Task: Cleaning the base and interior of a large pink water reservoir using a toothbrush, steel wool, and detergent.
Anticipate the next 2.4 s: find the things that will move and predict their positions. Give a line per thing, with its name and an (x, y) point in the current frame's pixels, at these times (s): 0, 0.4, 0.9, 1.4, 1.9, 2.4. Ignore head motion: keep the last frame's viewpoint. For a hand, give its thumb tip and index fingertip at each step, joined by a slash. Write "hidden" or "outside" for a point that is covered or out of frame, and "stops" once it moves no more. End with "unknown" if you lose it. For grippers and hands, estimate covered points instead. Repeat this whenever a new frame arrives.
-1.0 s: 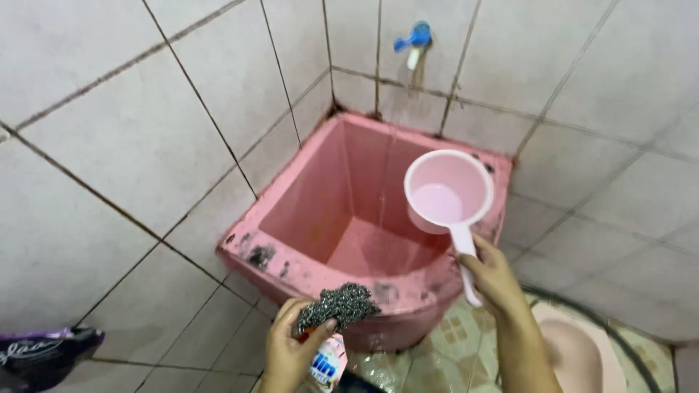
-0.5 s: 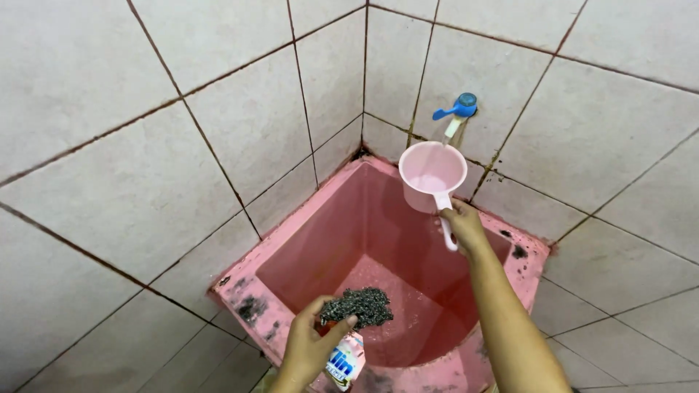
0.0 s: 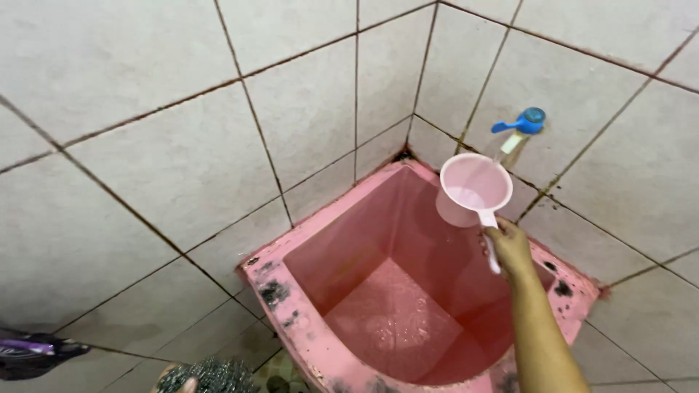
pale pink plastic water dipper: (474, 193) (496, 186) (524, 177) (236, 205) (140, 222) (496, 221)
steel wool with detergent sachet: (213, 379) (196, 345) (197, 336) (213, 283) (221, 285) (227, 286)
left hand: (204, 365)/(201, 358) (194, 339)/(193, 327) (206, 325)/(210, 307) (224, 270)/(218, 243) (236, 251)/(226, 227) (237, 287)/(230, 257)
right hand: (486, 227)/(482, 222) (499, 225)/(496, 223) (514, 222)/(513, 217) (277, 276)/(278, 243) (223, 287)/(208, 266) (490, 247)/(487, 246)

